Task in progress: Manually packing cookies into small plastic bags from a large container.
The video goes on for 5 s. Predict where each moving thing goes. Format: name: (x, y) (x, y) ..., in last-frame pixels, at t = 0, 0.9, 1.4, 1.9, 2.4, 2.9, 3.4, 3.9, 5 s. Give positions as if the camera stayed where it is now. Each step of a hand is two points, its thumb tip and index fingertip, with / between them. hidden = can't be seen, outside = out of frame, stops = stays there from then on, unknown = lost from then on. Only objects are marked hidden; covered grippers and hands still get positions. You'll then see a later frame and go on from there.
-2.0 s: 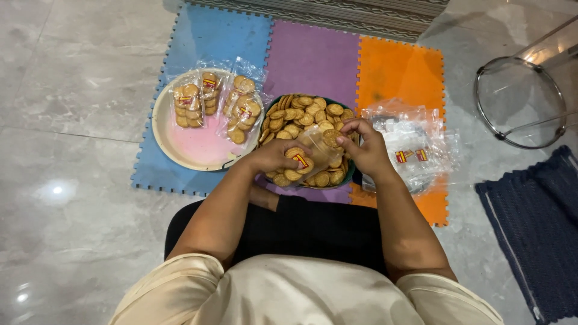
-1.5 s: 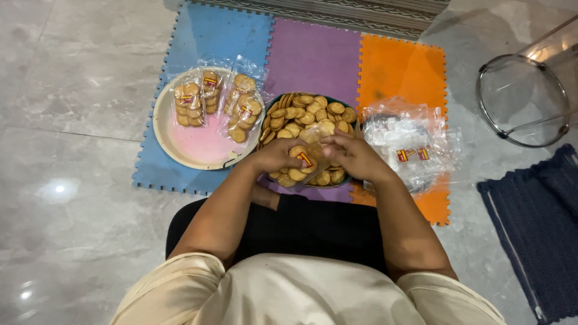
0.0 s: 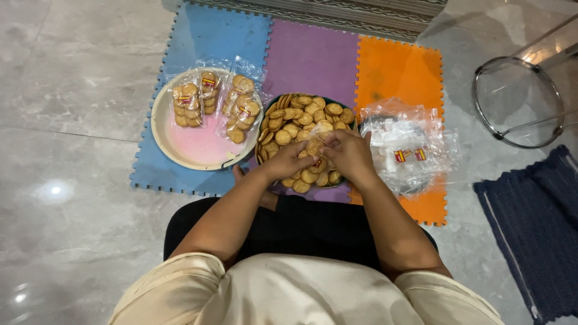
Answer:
clear plastic cookie bag with red label: (313, 162) (283, 137) (292, 147) (296, 155) (297, 159) stops
round golden cookie: hidden hidden (331, 144) (342, 123) (338, 125) (329, 138) (322, 153) (317, 152) (312, 159)
left hand: (309, 159)/(309, 152) (279, 130)/(279, 123) (291, 144)/(294, 132) (295, 155)/(299, 141) (296, 160)/(302, 147) (296, 161)/(301, 149) (301, 161)/(306, 151) (298, 157)/(304, 146) (306, 152)/(311, 143)
right hand: (322, 152)/(327, 145) (334, 158)/(335, 155) (338, 146)/(334, 137) (349, 127)/(354, 117) (340, 129)/(352, 119) (330, 140)/(336, 127) (325, 155)/(321, 144) (321, 149)/(319, 151) (320, 155)/(319, 147)

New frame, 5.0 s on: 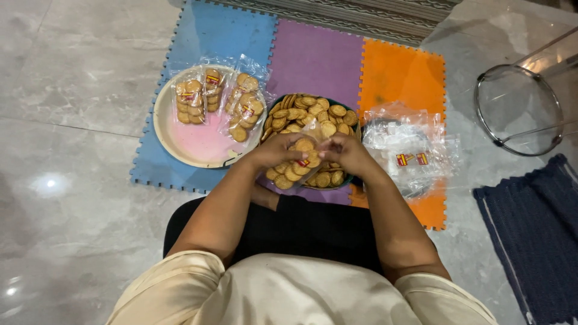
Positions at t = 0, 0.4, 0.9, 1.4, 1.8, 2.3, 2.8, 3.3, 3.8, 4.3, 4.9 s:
clear plastic cookie bag with red label: (301, 160) (303, 167) (310, 181) (309, 178) (305, 170) (304, 164) (306, 161) (307, 162) (313, 166) stops
left hand: (307, 151)/(312, 142) (311, 149)/(316, 146) (285, 125)/(286, 150) (308, 144)/(316, 141) (314, 165)/(316, 150) (307, 149)/(306, 142) (306, 128)/(308, 126) (299, 131)/(306, 133) (313, 140)/(312, 142) (302, 132)/(309, 142) (302, 133)/(310, 142)
right hand: (321, 155)/(320, 146) (323, 157)/(321, 146) (328, 165)/(319, 155) (329, 163)/(324, 154) (327, 164)/(327, 158) (320, 139)/(333, 120) (328, 134)/(326, 135) (328, 134)/(328, 138) (316, 137)/(323, 142) (333, 130)/(324, 139) (312, 141)/(324, 149)

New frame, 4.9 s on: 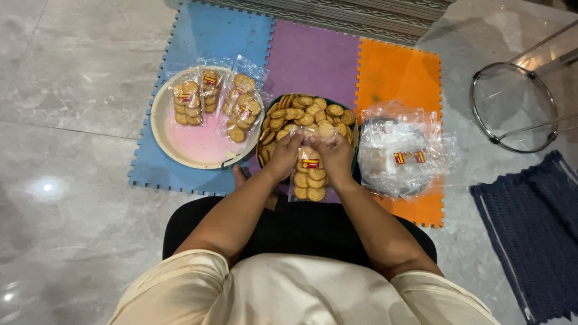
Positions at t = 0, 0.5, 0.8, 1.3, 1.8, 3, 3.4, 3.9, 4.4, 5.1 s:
left hand: (300, 132)/(308, 141) (300, 131)/(309, 142) (308, 139)/(307, 145) (303, 130)/(301, 140) (302, 129)/(302, 135) (296, 131)/(297, 135) (296, 132)/(291, 140) (300, 132)/(294, 140) (308, 137)/(301, 142) (307, 134)/(303, 138)
right hand: (309, 140)/(322, 148) (328, 131)/(321, 145) (333, 130)/(321, 145) (334, 130)/(325, 144) (328, 128)/(325, 139) (323, 128)/(329, 140) (326, 128)/(327, 141) (324, 128)/(328, 139) (327, 133)/(326, 140) (333, 134)/(340, 141)

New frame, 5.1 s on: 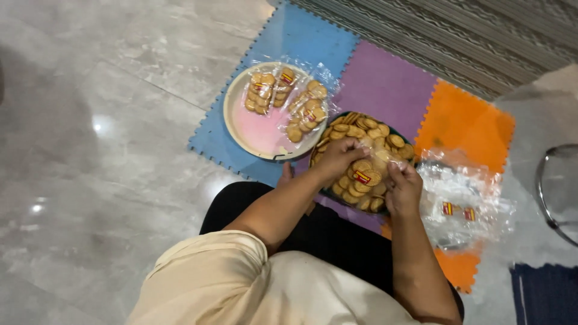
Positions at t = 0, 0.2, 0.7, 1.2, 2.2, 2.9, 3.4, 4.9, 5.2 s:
clear plastic cookie bag with red label: (363, 177) (367, 174) (337, 122) (277, 97) (280, 99) (285, 100) stops
clear plastic cookie bag with red label: hidden hidden hidden hidden (458, 199) (458, 199) (460, 201) (354, 196) (369, 189)
left hand: (371, 155)/(365, 157) (364, 158)/(368, 143) (327, 143)/(325, 122) (268, 113)/(264, 98) (279, 119)/(272, 99) (372, 157)/(379, 165) (370, 194)/(384, 192) (371, 167)/(383, 169) (365, 189)/(383, 168)
right hand: (393, 162)/(398, 171) (402, 162)/(404, 169) (397, 162)/(397, 159) (394, 166)/(391, 163) (459, 190)/(468, 178) (444, 199)/(485, 180) (473, 201)/(497, 189) (370, 198)/(377, 195) (384, 195)/(390, 196)

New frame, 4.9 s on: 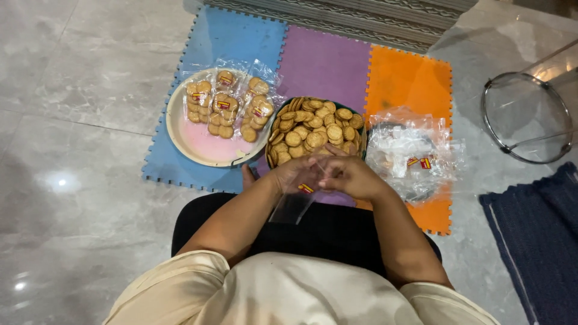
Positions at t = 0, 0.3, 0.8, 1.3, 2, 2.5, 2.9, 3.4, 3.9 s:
clear plastic cookie bag with red label: (301, 191) (314, 180) (316, 179) (292, 148) (294, 152) (301, 165) (301, 166) (303, 173) (307, 170)
round golden cookie: hidden hidden hidden hidden hidden (348, 125) (346, 127) (324, 154) (317, 153)
left hand: (315, 157)/(329, 155) (316, 179)/(330, 154) (320, 146)/(332, 150) (283, 118)/(301, 118) (289, 124)/(303, 126) (304, 139)/(318, 148) (307, 143)/(318, 146) (315, 175)/(320, 165) (321, 166)/(320, 154)
right hand: (319, 188)/(325, 183) (331, 181)/(337, 181) (336, 179)/(345, 175) (354, 122)/(360, 114) (327, 163)/(321, 156) (354, 128)/(360, 119) (348, 133)/(352, 127) (331, 160)/(332, 148) (330, 160)/(330, 152)

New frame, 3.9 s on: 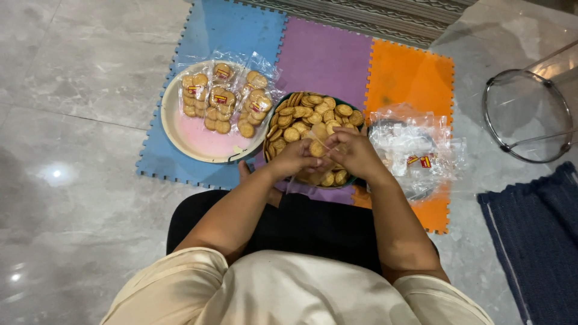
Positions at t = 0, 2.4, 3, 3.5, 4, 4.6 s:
clear plastic cookie bag with red label: (307, 165) (298, 143) (298, 142) (301, 152) (308, 160) (309, 161)
round golden cookie: (317, 148) (293, 125) (292, 124) (300, 134) (309, 149) (311, 152)
left hand: (320, 162)/(320, 149) (296, 130)/(294, 126) (294, 131)/(292, 124) (303, 146)/(302, 132) (309, 161)/(311, 147) (309, 164)/(313, 149)

